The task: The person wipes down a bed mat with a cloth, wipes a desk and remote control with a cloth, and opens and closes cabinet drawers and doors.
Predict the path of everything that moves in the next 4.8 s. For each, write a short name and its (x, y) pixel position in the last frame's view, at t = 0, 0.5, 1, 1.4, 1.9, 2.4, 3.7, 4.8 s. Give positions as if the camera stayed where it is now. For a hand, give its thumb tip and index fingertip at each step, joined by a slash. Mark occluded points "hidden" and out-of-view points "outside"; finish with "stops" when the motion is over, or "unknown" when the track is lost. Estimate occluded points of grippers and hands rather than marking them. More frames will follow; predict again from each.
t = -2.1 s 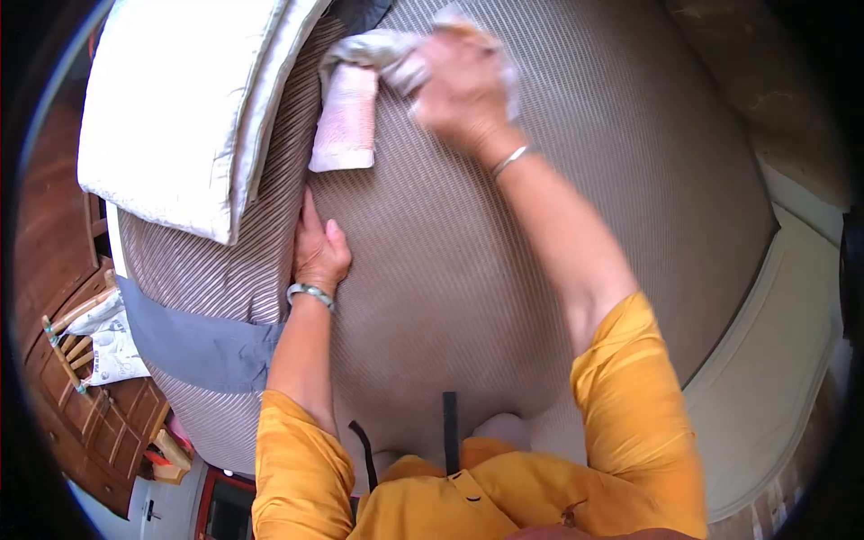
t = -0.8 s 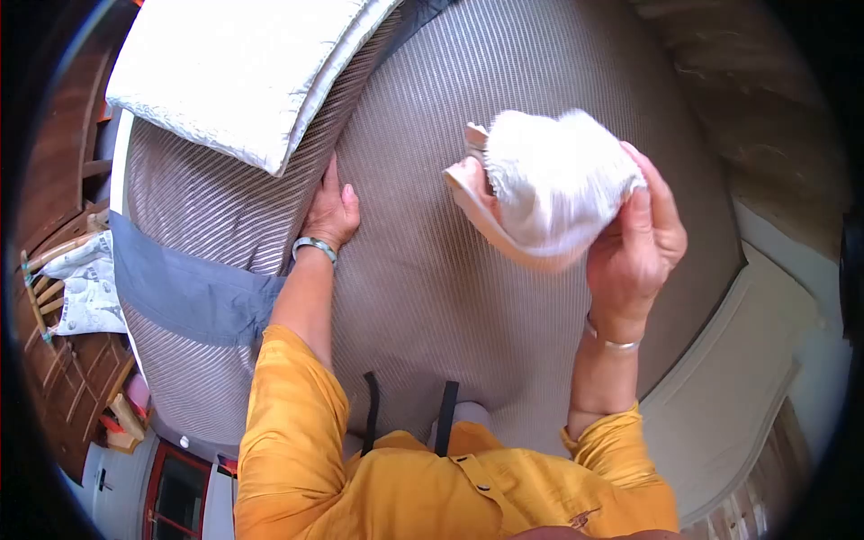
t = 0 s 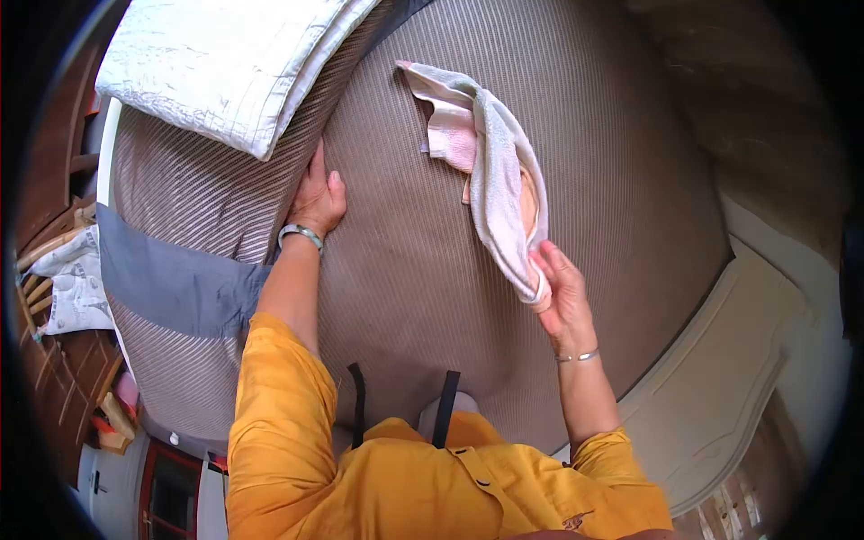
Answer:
white and peach towel: (491, 169) (608, 139) (465, 168) (466, 140) (429, 162) (636, 204) (543, 19) (544, 17)
right hand: (556, 249)/(543, 238) (770, 275)/(759, 214) (495, 237)/(493, 216) (414, 208)/(414, 203) (382, 214)/(379, 179) (622, 199)/(632, 195) (511, 39)/(521, 15) (511, 39)/(521, 16)

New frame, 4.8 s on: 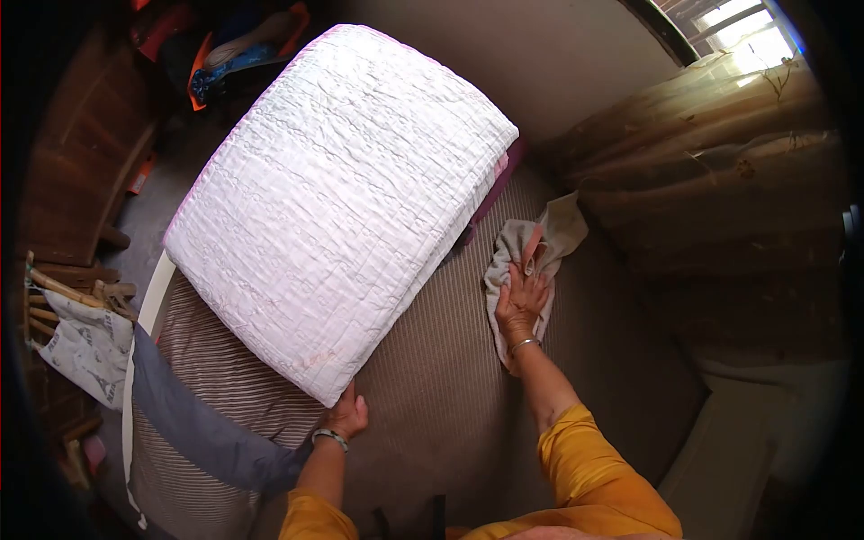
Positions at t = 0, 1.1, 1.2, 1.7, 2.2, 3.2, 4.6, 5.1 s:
white and peach towel: (529, 265) (529, 268) (529, 262) (645, 368) (532, 298) (527, 390) (647, 396) (639, 489)
right hand: (502, 289)/(512, 266) (500, 289)/(510, 267) (503, 279)/(509, 256) (645, 356)/(654, 350) (518, 322)/(522, 303) (522, 420)/(525, 409) (643, 394)/(649, 383) (639, 484)/(643, 483)

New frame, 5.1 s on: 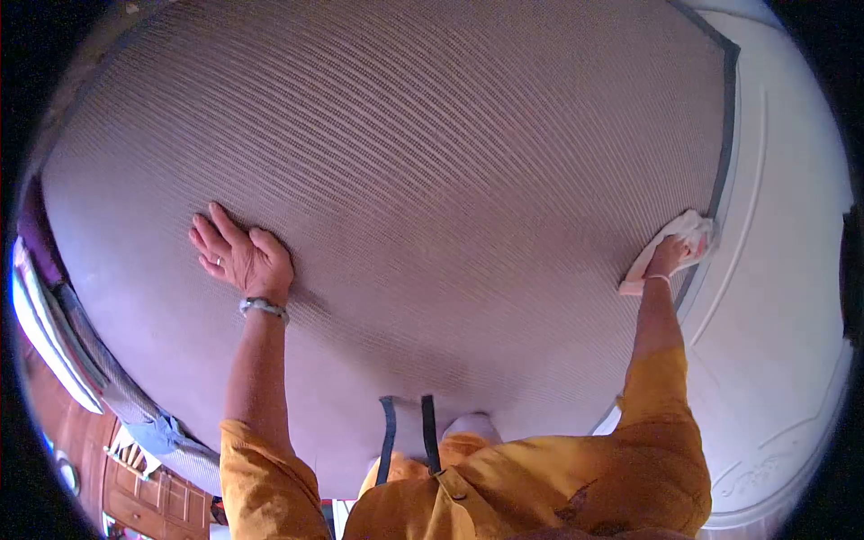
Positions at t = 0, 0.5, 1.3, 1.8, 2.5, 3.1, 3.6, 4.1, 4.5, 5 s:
white and peach towel: (671, 246) (363, 195) (352, 190) (200, 365) (397, 327) (505, 240) (622, 199) (632, 179) (659, 39) (661, 335)
left hand: (253, 229)/(211, 205) (259, 223)/(216, 202) (257, 378)/(227, 381) (263, 365)/(227, 378) (256, 372)/(227, 379) (253, 378)/(225, 381) (283, 347)/(254, 331) (467, 151)/(402, 126) (466, 155)/(405, 130) (470, 153)/(411, 128)
right hand: (669, 234)/(676, 229) (372, 253)/(351, 224) (374, 216)/(355, 187) (211, 383)/(198, 378) (366, 347)/(369, 331) (498, 238)/(499, 211) (579, 196)/(601, 175) (578, 191)/(597, 167) (656, 22)/(657, 6) (667, 335)/(682, 334)

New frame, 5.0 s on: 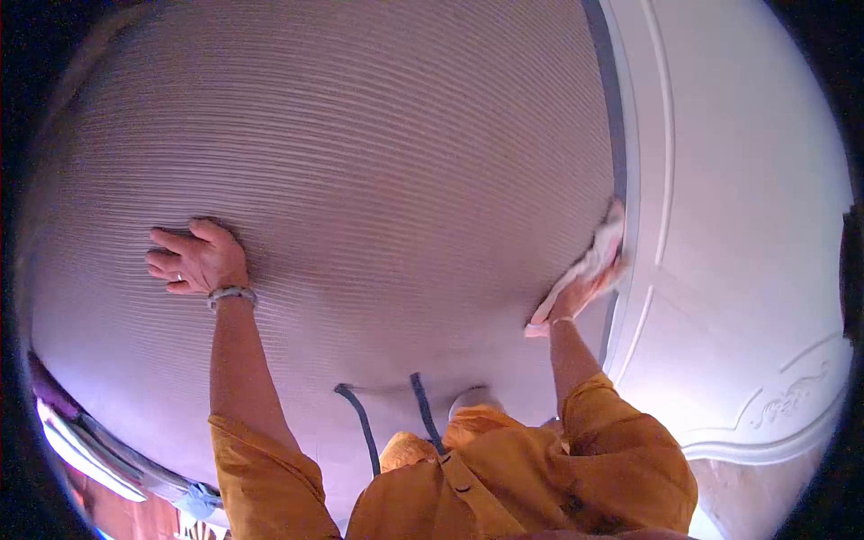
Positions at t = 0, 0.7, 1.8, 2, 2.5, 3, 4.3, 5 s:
white and peach towel: (587, 270) (502, 122) (549, 204) (547, 211) (548, 207) (444, 276) (469, 340) (568, 373)
left hand: (195, 221)/(151, 235) (195, 219)/(151, 232) (194, 218)/(155, 232) (199, 217)/(159, 233) (326, 384)/(293, 389) (325, 380)/(294, 387) (336, 381)/(302, 389) (338, 382)/(302, 387)
right hand: (594, 269)/(619, 261) (482, 134)/(477, 95) (519, 184)/(542, 160) (524, 183)/(546, 161) (524, 181)/(544, 160) (410, 306)/(408, 289) (461, 362)/(463, 346) (567, 363)/(577, 361)

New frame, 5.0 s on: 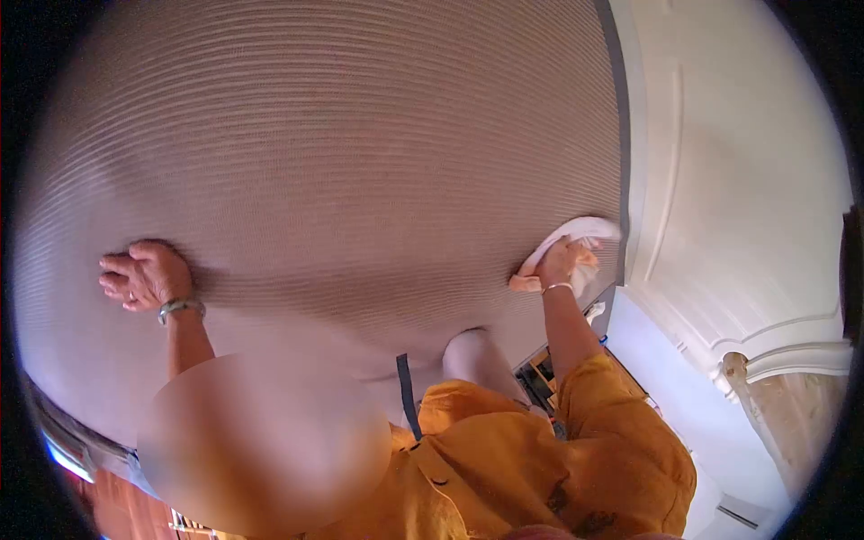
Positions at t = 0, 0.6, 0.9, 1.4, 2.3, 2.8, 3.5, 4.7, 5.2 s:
white and peach towel: (570, 251) (417, 93) (396, 120) (369, 139) (251, 244) (427, 176) (495, 271) (499, 246) (497, 242)
left hand: (133, 245)/(102, 261) (133, 237)/(100, 259) (123, 243)/(95, 265) (191, 367)/(167, 371) (241, 397)/(224, 410) (239, 398)/(223, 409) (238, 397)/(222, 409) (417, 333)/(410, 328) (411, 304)/(410, 303)
right hand: (565, 234)/(580, 233) (343, 143)/(336, 104) (320, 151)/(308, 107) (270, 162)/(257, 126) (231, 328)/(226, 316) (382, 222)/(390, 181) (464, 302)/(478, 280) (461, 282)/(480, 262) (461, 282)/(481, 261)

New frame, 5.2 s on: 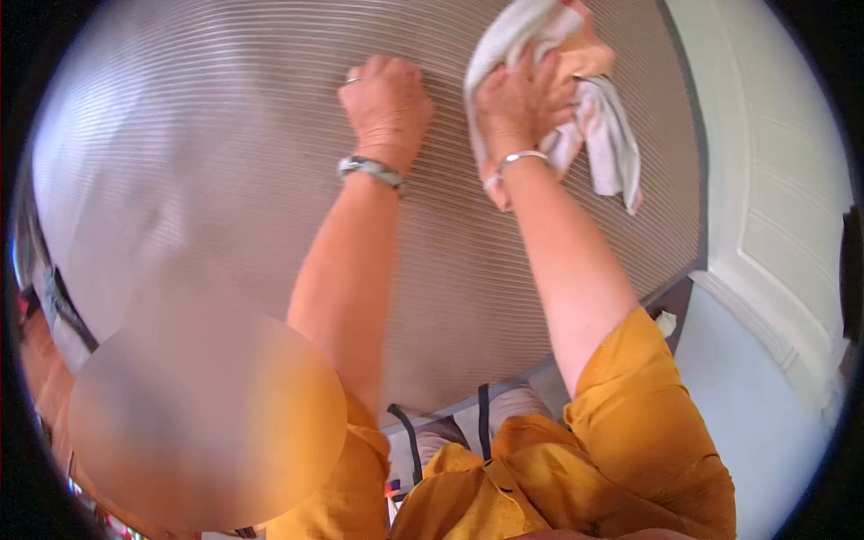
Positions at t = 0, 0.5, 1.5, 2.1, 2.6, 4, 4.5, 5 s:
white and peach towel: (560, 94) (635, 129) (469, 273) stops
brown woven bed mat: (317, 155) (317, 155) (317, 155) (339, 161) (320, 142) (348, 272) (336, 309) (323, 326)
left hand: (408, 82)/(408, 80) (377, 180)/(373, 176) (374, 404)/(379, 409) (385, 431)/(388, 427) (389, 433)/(396, 435) (400, 431)/(400, 439) (364, 445)/(364, 445) (333, 469)/(335, 468)
right hand: (497, 73)/(529, 44) (651, 142)/(654, 111) (669, 240)/(678, 226) (693, 215)/(696, 214) (693, 215)/(702, 215) (692, 212)/(697, 207) (620, 243)/(638, 215) (569, 258)/(590, 216)

